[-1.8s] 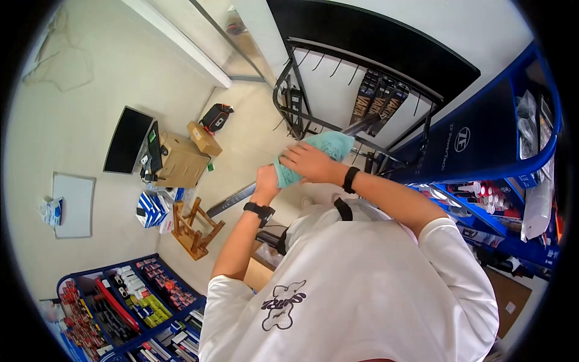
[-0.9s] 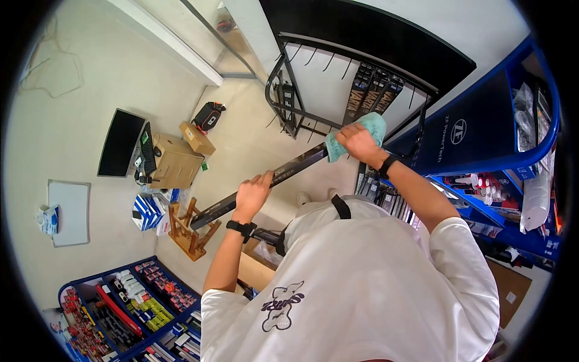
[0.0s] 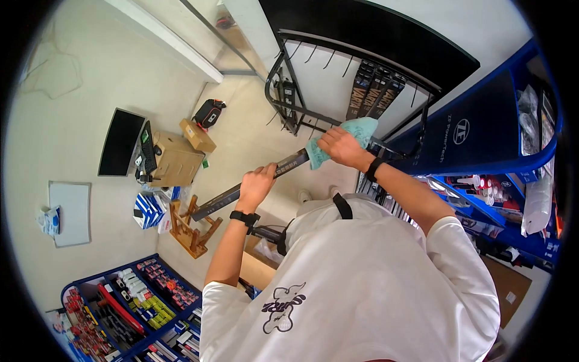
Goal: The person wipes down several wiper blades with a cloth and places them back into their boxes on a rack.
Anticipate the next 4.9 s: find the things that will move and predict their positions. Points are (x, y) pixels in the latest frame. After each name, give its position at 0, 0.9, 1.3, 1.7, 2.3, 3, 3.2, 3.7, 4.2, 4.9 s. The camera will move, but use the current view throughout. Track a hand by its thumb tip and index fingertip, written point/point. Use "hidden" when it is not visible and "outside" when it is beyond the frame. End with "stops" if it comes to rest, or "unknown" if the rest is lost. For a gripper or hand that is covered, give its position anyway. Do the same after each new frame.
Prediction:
teal cleaning cloth: (344, 140) (376, 141) (373, 150) (381, 151) stops
long black VARTA wiper box: (279, 168) (284, 165) (292, 157) (295, 147) (302, 132) (325, 148) (334, 148) (356, 126) (369, 108) (367, 112)
left hand: (273, 178)/(274, 164) (267, 184)/(265, 164) (274, 176)/(272, 155) (275, 164)/(273, 142) (287, 151)/(280, 125) (306, 142)/(312, 122) (319, 139)/(330, 125) (349, 122)/(356, 112) (363, 114)/(359, 106) (365, 108)/(361, 100)
right hand: (329, 144)/(326, 140) (368, 145)/(371, 126) (374, 150)/(372, 138) (323, 155)/(328, 133) (280, 148)/(281, 132) (315, 133)/(318, 115) (328, 134)/(334, 118) (363, 129)/(367, 113) (371, 111)/(377, 108) (367, 112)/(374, 114)

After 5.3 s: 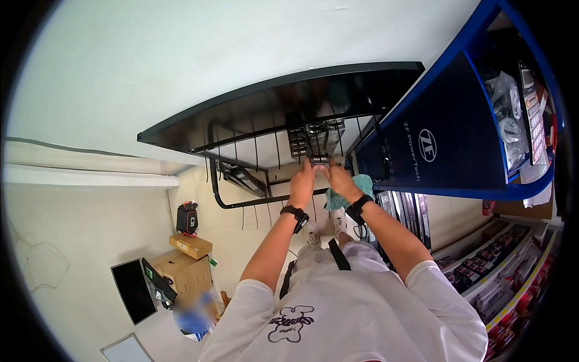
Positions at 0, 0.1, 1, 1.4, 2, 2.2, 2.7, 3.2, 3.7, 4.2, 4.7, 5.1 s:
long black VARTA wiper box: hidden hidden hidden hidden hidden (388, 228) (388, 228) (388, 228) (388, 231) (388, 239) (393, 247) (388, 259)
left hand: (315, 166)/(308, 158) (316, 165)/(309, 160) (308, 182)/(310, 174) (324, 199)/(329, 192) (370, 233)/(377, 230) (382, 235)/(388, 233) (396, 226)/(399, 226) (385, 216)/(386, 215) (382, 213)/(384, 212) (380, 217)/(380, 217) (378, 237)/(386, 228) (360, 240)/(371, 235)
right hand: (320, 165)/(327, 163) (321, 164)/(329, 162) (323, 170)/(317, 154) (336, 186)/(334, 181) (396, 234)/(394, 231) (406, 249)/(405, 245) (405, 262)/(404, 261) (391, 256)/(393, 255) (390, 240)/(394, 237) (391, 240)/(392, 238) (394, 255)/(397, 246) (397, 270)/(395, 257)

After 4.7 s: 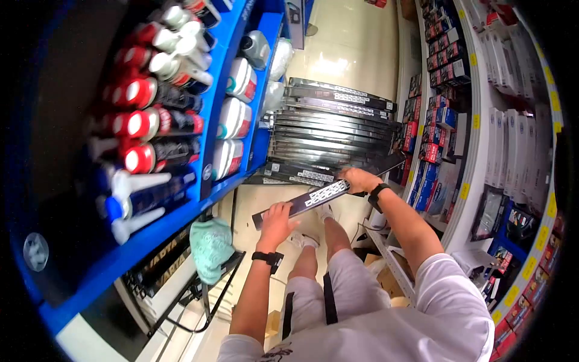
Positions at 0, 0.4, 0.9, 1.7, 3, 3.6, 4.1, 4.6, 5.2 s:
teal cleaning cloth: (211, 248) (211, 248) (211, 248) (210, 241) (313, 275) (360, 243) (417, 199) (441, 173) (431, 183)
long black VARTA wiper box: (333, 190) (332, 224) (297, 256) (267, 286) (331, 241) (358, 234) (327, 252) (319, 254) (319, 255)
left hand: (296, 220)/(290, 202) (276, 257)/(277, 240) (264, 292)/(256, 285) (248, 318)/(242, 312) (277, 283)/(272, 269) (272, 289)/(277, 271) (227, 310)/(226, 294) (219, 310)/(218, 298) (225, 310)/(221, 294)
right hand: (348, 188)/(340, 178) (357, 219)/(339, 209) (291, 239)/(282, 227) (220, 251)/(200, 242) (316, 288)/(294, 277) (350, 257)/(351, 256) (410, 208)/(411, 207) (435, 180)/(433, 176) (428, 195)/(425, 187)

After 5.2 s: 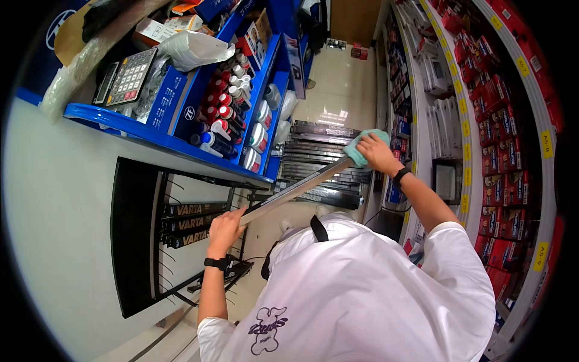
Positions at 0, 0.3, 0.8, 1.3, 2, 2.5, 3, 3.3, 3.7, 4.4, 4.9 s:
teal cleaning cloth: (366, 147) (346, 153) (349, 137) (335, 146) (315, 167) (308, 163) (349, 146) (386, 132) (362, 141) (344, 164) (329, 173)
long black VARTA wiper box: (303, 185) (307, 181) (311, 165) (300, 172) (304, 177) (311, 168) (304, 175) (305, 178) (301, 175) (302, 170) (302, 168)
left hand: (243, 224)/(245, 204) (255, 217)/(252, 198) (265, 205)/(254, 193) (255, 199)/(252, 185) (265, 194)/(262, 192) (269, 189)/(268, 187) (258, 201)/(258, 200) (251, 206)/(251, 205) (252, 196)/(253, 196) (284, 190)/(288, 180) (303, 182)/(296, 178)
right hand: (365, 152)/(360, 146) (346, 162)/(342, 157) (348, 146)/(344, 140) (339, 153)/(329, 145) (317, 189)/(293, 166) (293, 174)/(287, 168) (337, 152)/(335, 149) (374, 136)/(371, 132) (349, 147)/(345, 143) (338, 169)/(332, 157) (327, 176)/(320, 159)

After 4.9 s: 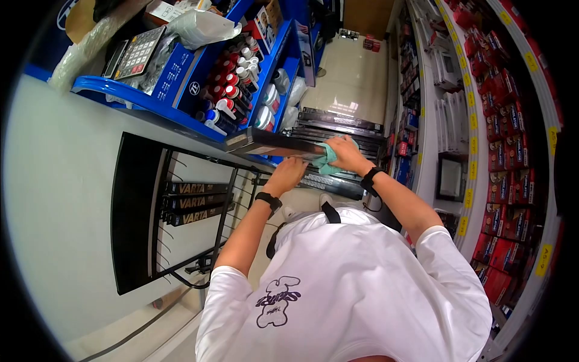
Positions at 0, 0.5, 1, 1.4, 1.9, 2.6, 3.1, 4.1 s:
teal cleaning cloth: (332, 157) (323, 161) (332, 170) (328, 169) (331, 162) (318, 146) (363, 136) (354, 126)
long black VARTA wiper box: (306, 150) (337, 157) (325, 155) (316, 154) (295, 153) (295, 165) (289, 172) (281, 163)
left hand: (305, 164)/(299, 160) (310, 163)/(323, 145) (309, 161)/(323, 145) (311, 161)/(312, 144) (288, 159)/(286, 149) (291, 165)/(289, 168) (277, 173)/(277, 171) (279, 175)/(266, 158)
right hand: (331, 160)/(324, 142) (322, 157)/(319, 143) (333, 167)/(329, 148) (330, 167)/(325, 148) (335, 165)/(326, 149) (311, 155)/(304, 145) (358, 140)/(353, 134) (353, 131)/(344, 122)

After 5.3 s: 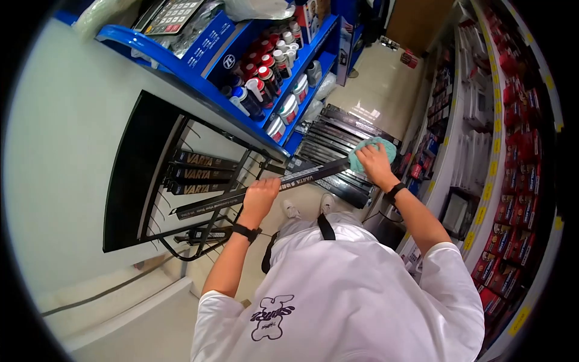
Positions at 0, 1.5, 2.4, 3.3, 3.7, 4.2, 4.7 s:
teal cleaning cloth: (372, 153) (253, 186) (240, 178) (247, 179) stops
long black VARTA wiper box: (281, 184) (215, 257) (217, 281) (231, 288) (230, 290) (230, 274) (224, 252)
left hand: (272, 184)/(273, 183) (211, 260)/(209, 259) (217, 287)/(214, 286) (234, 289)/(227, 289) (233, 279)/(228, 277) (243, 279)/(242, 276) (239, 275)/(239, 274)
right hand: (362, 157)/(356, 152) (250, 196)/(242, 194) (240, 188)/(231, 187) (245, 210)/(237, 211) (246, 263)/(236, 261) (240, 260)/(233, 257) (212, 261)/(202, 254)

